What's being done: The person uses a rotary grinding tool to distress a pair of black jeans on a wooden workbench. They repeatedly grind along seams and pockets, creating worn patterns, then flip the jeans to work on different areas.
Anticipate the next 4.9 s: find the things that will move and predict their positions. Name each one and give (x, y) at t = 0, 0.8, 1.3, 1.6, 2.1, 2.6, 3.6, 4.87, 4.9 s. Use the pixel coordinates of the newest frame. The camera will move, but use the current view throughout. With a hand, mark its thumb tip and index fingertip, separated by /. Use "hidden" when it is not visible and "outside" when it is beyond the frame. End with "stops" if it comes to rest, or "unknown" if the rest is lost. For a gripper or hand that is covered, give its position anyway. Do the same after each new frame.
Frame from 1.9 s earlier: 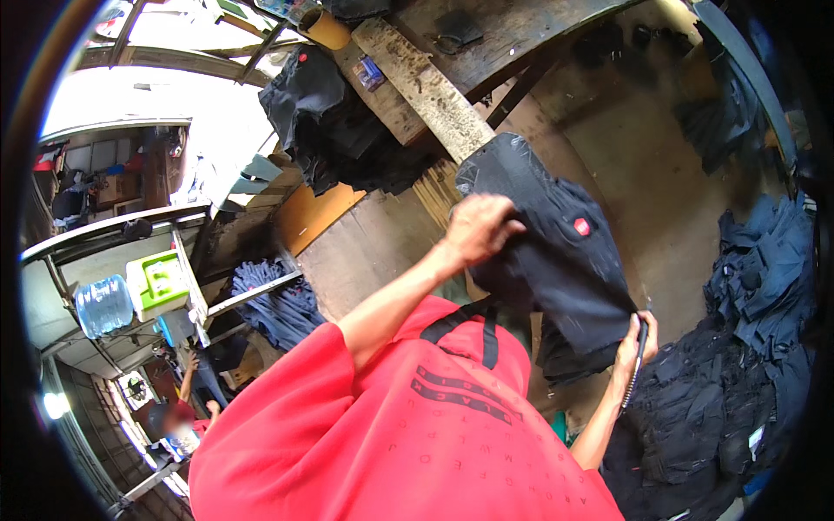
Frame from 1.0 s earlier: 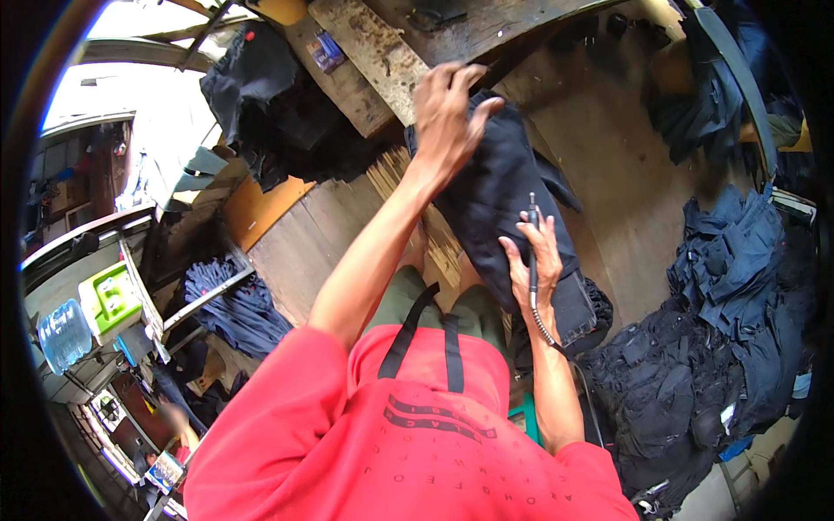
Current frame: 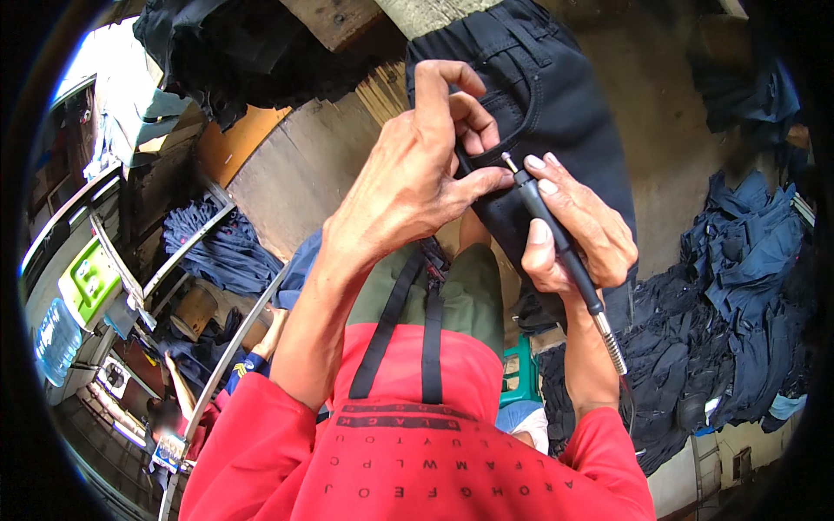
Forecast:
black denim shorts: (547, 117) (547, 128) (552, 127) (552, 127) (553, 123) (552, 119) (543, 139) (537, 141) (537, 134)
rotary grinding tool: (558, 241) (550, 237) (555, 234) (559, 233) (565, 229) (573, 221) (584, 213) (570, 286) (565, 282)
left hand: (499, 181)/(471, 94) (488, 173)/(470, 89) (501, 176)/(465, 89) (504, 178)/(463, 91) (506, 180)/(456, 91) (504, 178)/(453, 96) (500, 169)/(458, 97) (509, 185)/(507, 144) (505, 186)/(513, 159)
right hand: (548, 211)/(548, 174) (536, 203)/(535, 176) (543, 205)/(544, 168) (546, 202)/(552, 165) (555, 198)/(562, 160) (562, 192)/(570, 154) (568, 180)/(583, 153) (568, 256)/(577, 234) (560, 256)/(572, 232)

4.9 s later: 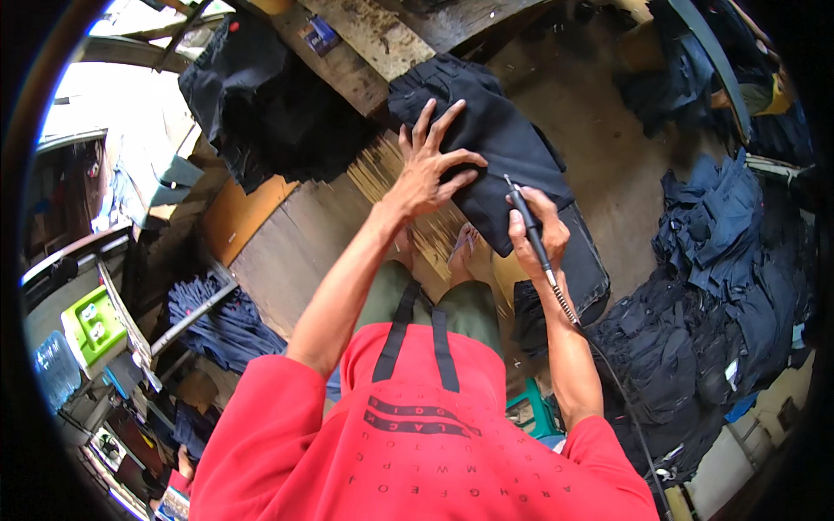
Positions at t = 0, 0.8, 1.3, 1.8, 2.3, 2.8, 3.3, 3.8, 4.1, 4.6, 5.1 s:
black denim shorts: (489, 146) (490, 131) (507, 154) (484, 139) (497, 143) (503, 158) (485, 144) (482, 139) (479, 131) (468, 135) (469, 137)
rotary grinding tool: (530, 228) (535, 220) (519, 225) (476, 238) (545, 238) (565, 249) (539, 197) (491, 193) (483, 186) stops
left hand: (477, 182)/(478, 165) (458, 141)/(401, 71) (472, 130)/(468, 124) (437, 147)/(428, 118) (454, 125)/(429, 98) (470, 119)/(437, 89) (452, 125)/(383, 95) (453, 132)/(424, 91) (452, 132)/(422, 92) (453, 129)/(424, 92) (452, 125)/(421, 90)
right hand: (521, 210)/(523, 193) (500, 212)/(520, 190) (498, 213)/(524, 196) (472, 226)/(479, 209) (530, 214)/(566, 206) (543, 219)/(586, 219) (509, 171)/(536, 157) (479, 181)/(482, 160) (474, 170)/(468, 154) stops

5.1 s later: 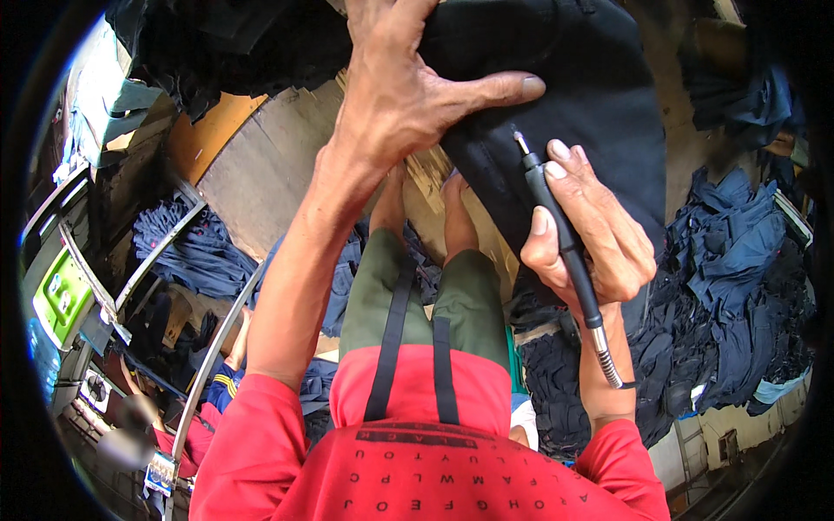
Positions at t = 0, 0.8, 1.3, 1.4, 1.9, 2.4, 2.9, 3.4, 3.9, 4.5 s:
black denim shorts: (560, 124) (563, 134) (567, 128) (566, 127) (566, 135) (564, 142) (569, 133) (570, 138) (567, 140) (567, 121)
rotary grinding tool: (562, 237) (565, 248) (579, 238) (578, 237) (577, 249) (579, 256) (596, 246) (590, 249) (591, 259) (640, 264)
left hand: (528, 83)/outside (516, 83)/(467, 0) (522, 91)/(471, 4) (517, 87)/(467, 2) (522, 87)/outside (510, 86)/(457, 2) (531, 89)/(467, 7) (522, 83)/(461, 6) (522, 80)/(458, 1) outside
right hand: (550, 199)/(556, 160) (556, 213)/(559, 176) (575, 203)/(577, 162) (567, 199)/(573, 160) (566, 209)/(571, 174) (569, 217)/(575, 185) (585, 209)/(594, 174) (577, 213)/(585, 180) (579, 227)/(588, 193) (632, 236)/(643, 204)

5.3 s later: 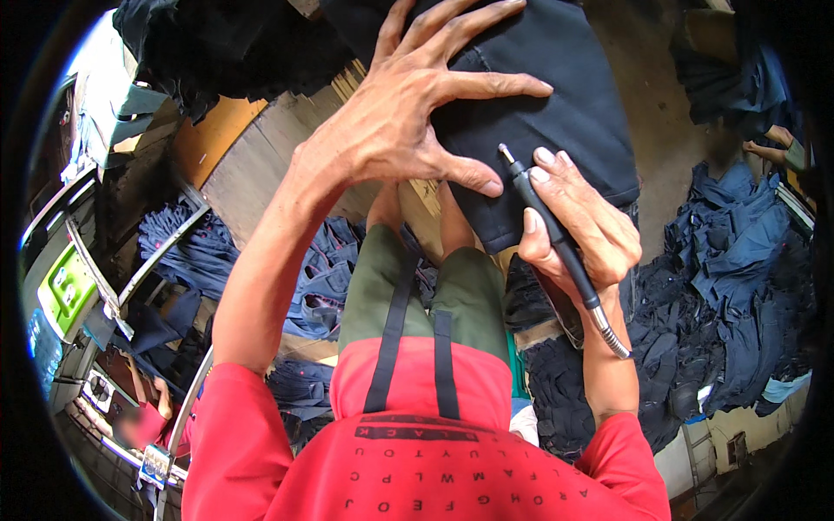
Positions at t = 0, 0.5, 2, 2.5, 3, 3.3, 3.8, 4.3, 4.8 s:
black denim shorts: (528, 111) (531, 120) (536, 109) hidden hidden hidden (531, 124) (533, 126) (498, 95)
rotary grinding tool: (554, 232) (559, 238) (566, 225) (564, 233) (559, 245) (557, 255) (555, 259) (555, 268) (636, 262)
right hand: (543, 202)/(543, 170) (546, 207)/(546, 174) (557, 196)/(564, 159) (552, 199)/(561, 162) (548, 213)/(560, 177) (531, 228)/(559, 190) (548, 228)/(557, 193) (547, 243)/(552, 207) (632, 236)/(642, 211)

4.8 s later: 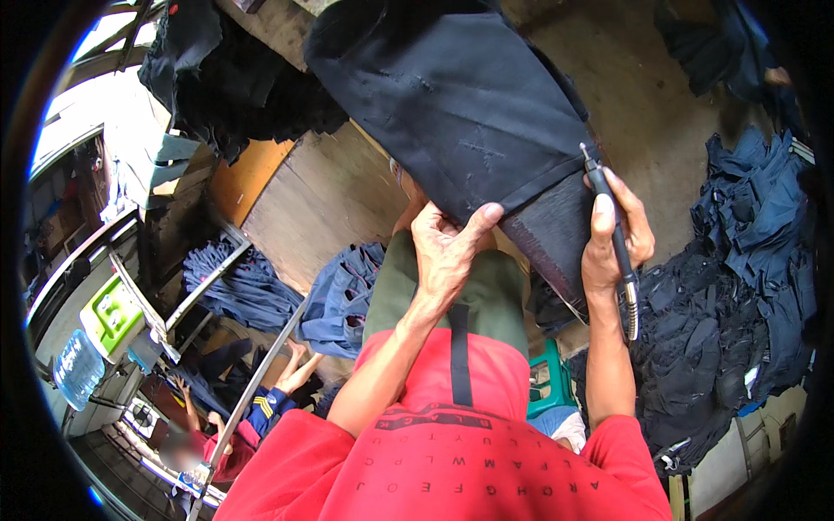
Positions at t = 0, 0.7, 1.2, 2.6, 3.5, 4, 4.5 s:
black denim shorts: (456, 104) (474, 136) stops
rotary grinding tool: (611, 221) (544, 275) (543, 271) (570, 262) (560, 263) (568, 261) (572, 261)
left hand: (499, 214)/(482, 195) (489, 218)/(472, 195) (489, 219)/(471, 193) (479, 209)/(472, 190) (481, 208)/(472, 191) (480, 206)/(470, 191) (478, 194)/(475, 179)
right hand: (599, 196)/(608, 173) (533, 256)/(527, 233) (533, 252)/(530, 229) (565, 240)/(567, 212) (551, 243)/(552, 215) (559, 240)/(563, 211) (560, 242)/(564, 217)

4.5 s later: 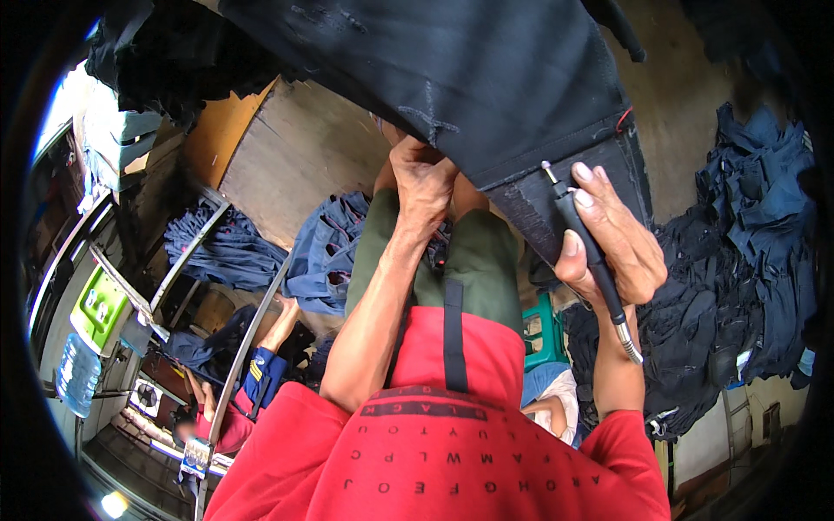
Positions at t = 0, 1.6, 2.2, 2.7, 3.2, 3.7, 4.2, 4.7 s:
black denim shorts: (463, 72) (461, 78) (453, 69) outside (471, 10) (588, 263) (525, 283) (107, 206)
rotary grinding tool: (589, 250) (611, 254) (614, 232) (667, 280) (589, 201) (611, 362) (547, 364) (541, 352)
left hand: (463, 145)/(459, 126) (460, 156)/(461, 136) (461, 149)/(460, 130) (279, 58)/(217, 36) outside (616, 240)/(623, 214) (504, 268)/(500, 254) (59, 245)/(53, 234)
right hand: (574, 221)/(581, 188) (602, 224)/(616, 188) (605, 202)/(624, 170) (686, 252)/(682, 221) (562, 150)/(644, 174) (620, 343)/(636, 362) (566, 344)/(580, 345) (556, 322)/(586, 311)

